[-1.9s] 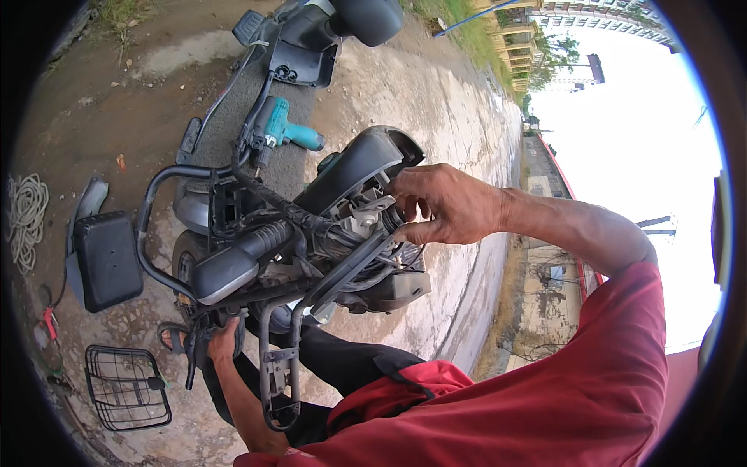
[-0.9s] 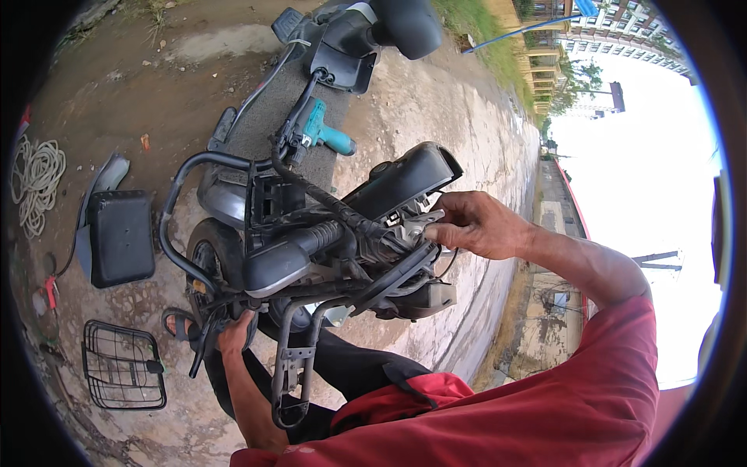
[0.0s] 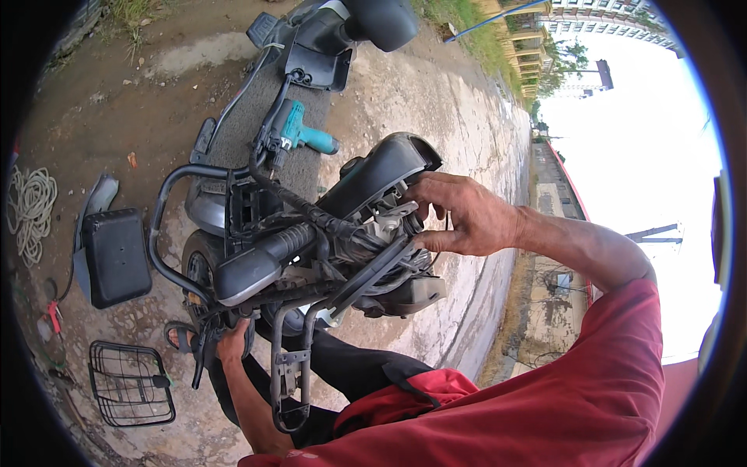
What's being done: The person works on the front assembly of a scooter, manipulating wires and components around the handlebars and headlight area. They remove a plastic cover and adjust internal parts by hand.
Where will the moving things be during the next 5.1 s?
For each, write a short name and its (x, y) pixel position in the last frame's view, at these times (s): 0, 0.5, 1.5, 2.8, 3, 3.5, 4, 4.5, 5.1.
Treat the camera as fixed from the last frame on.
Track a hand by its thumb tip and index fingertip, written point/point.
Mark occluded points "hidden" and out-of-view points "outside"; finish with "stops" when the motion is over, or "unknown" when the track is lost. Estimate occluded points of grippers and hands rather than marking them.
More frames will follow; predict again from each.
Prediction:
right hand: (415, 249)/(410, 204) (408, 242)/(409, 202) (398, 226)/(422, 220) (400, 242)/(410, 214) (408, 251)/(405, 206) (410, 247)/(412, 211) (405, 239)/(420, 216) (398, 222)/(424, 223) (414, 245)/(412, 209)

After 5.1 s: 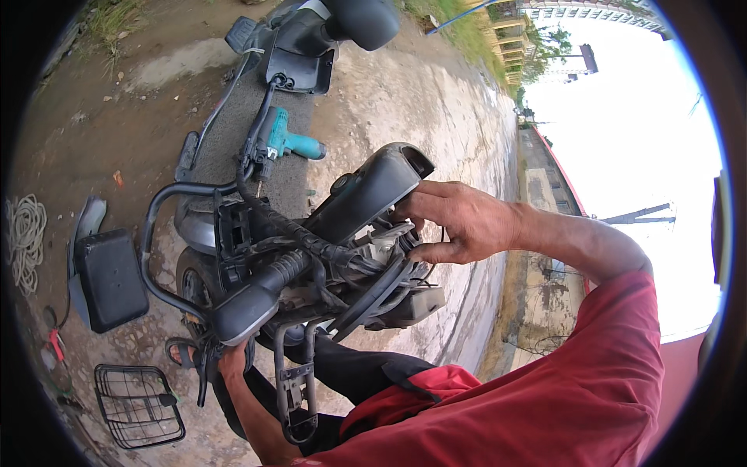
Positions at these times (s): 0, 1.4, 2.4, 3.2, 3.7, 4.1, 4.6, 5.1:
left hand: (244, 334)/(232, 338) (247, 336)/(230, 338) (247, 334)/(230, 333) (259, 326)/(250, 312) (258, 326)/(247, 314) (259, 325)/(250, 316) (248, 329)/(237, 325) (246, 338)/(233, 342)
right hand: (412, 257)/(408, 221) (404, 250)/(413, 223) (415, 257)/(410, 220) (429, 232)/(423, 203) (417, 247)/(410, 209) (433, 215)/(441, 194) (420, 241)/(414, 215) (404, 250)/(421, 235)

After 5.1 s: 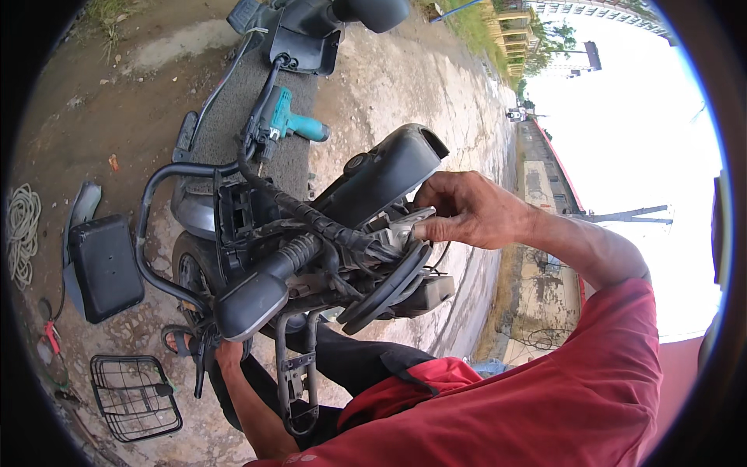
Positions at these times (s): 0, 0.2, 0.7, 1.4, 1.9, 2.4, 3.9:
right hand: (416, 235)/(432, 220) (420, 240)/(429, 213) (414, 231)/(425, 212) (413, 222)/(426, 214) (415, 225)/(422, 203) (427, 241)/(421, 202) (415, 225)/(428, 214)

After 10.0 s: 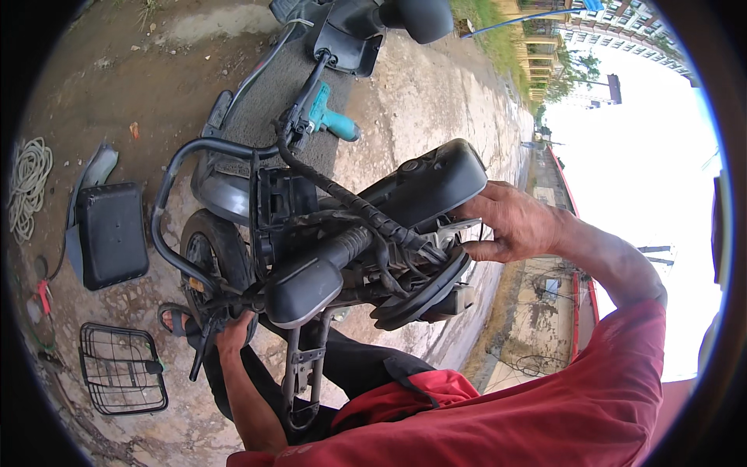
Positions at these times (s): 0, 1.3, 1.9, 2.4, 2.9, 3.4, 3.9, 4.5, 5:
right hand: (463, 253)/(452, 213) (454, 253)/(457, 218) (453, 253)/(455, 217) (452, 254)/(458, 219) (447, 243)/(456, 226) (451, 248)/(460, 224) (459, 255)/(455, 217) (456, 254)/(456, 219) (453, 250)/(460, 223)

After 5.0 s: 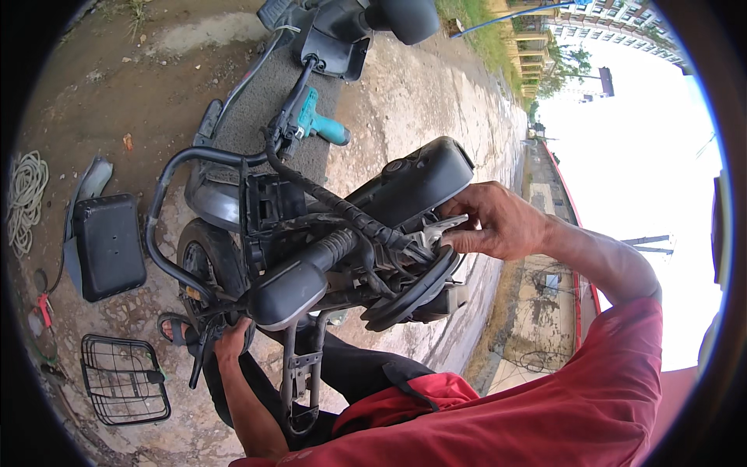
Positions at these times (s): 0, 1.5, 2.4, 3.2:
left hand: (248, 315)/(231, 315) (259, 308)/(251, 296) stops
right hand: (444, 249)/(451, 222) (469, 229)/(455, 197) (500, 173)/(480, 164) (486, 213)/(472, 187)

